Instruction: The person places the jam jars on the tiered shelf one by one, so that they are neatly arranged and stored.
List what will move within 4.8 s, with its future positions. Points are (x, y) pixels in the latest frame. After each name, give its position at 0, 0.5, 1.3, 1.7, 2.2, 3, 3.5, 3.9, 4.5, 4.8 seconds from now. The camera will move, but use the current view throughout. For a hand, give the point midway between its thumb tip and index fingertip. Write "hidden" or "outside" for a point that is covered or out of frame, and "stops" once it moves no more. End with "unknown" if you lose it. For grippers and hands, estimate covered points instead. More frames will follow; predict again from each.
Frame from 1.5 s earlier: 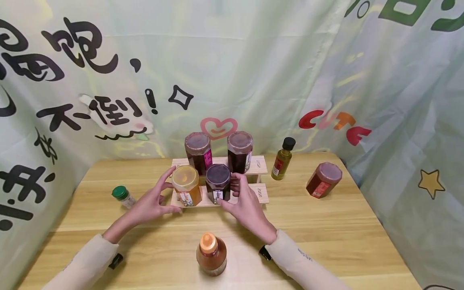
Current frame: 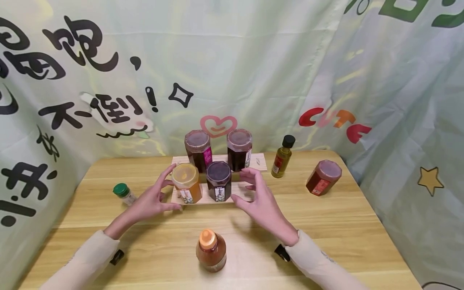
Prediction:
red jam jar with red label: (323, 177) (323, 177) (323, 177) (323, 177) (324, 177) (324, 177) (321, 182) (314, 182) (293, 180) (280, 180)
right hand: (241, 184) (266, 180) (333, 167) (337, 170) (331, 174) (332, 172) (329, 177) (323, 178) (301, 178) (287, 178)

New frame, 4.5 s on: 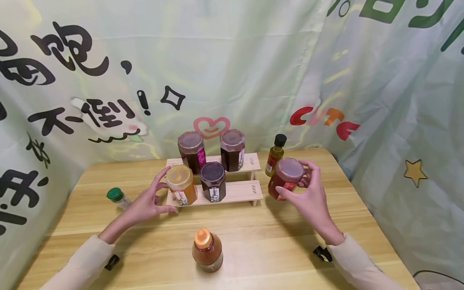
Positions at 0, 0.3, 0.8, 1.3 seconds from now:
red jam jar with red label: (286, 178) (272, 178) (257, 180) (252, 179)
right hand: (293, 176) (280, 176) (263, 179) (259, 178)

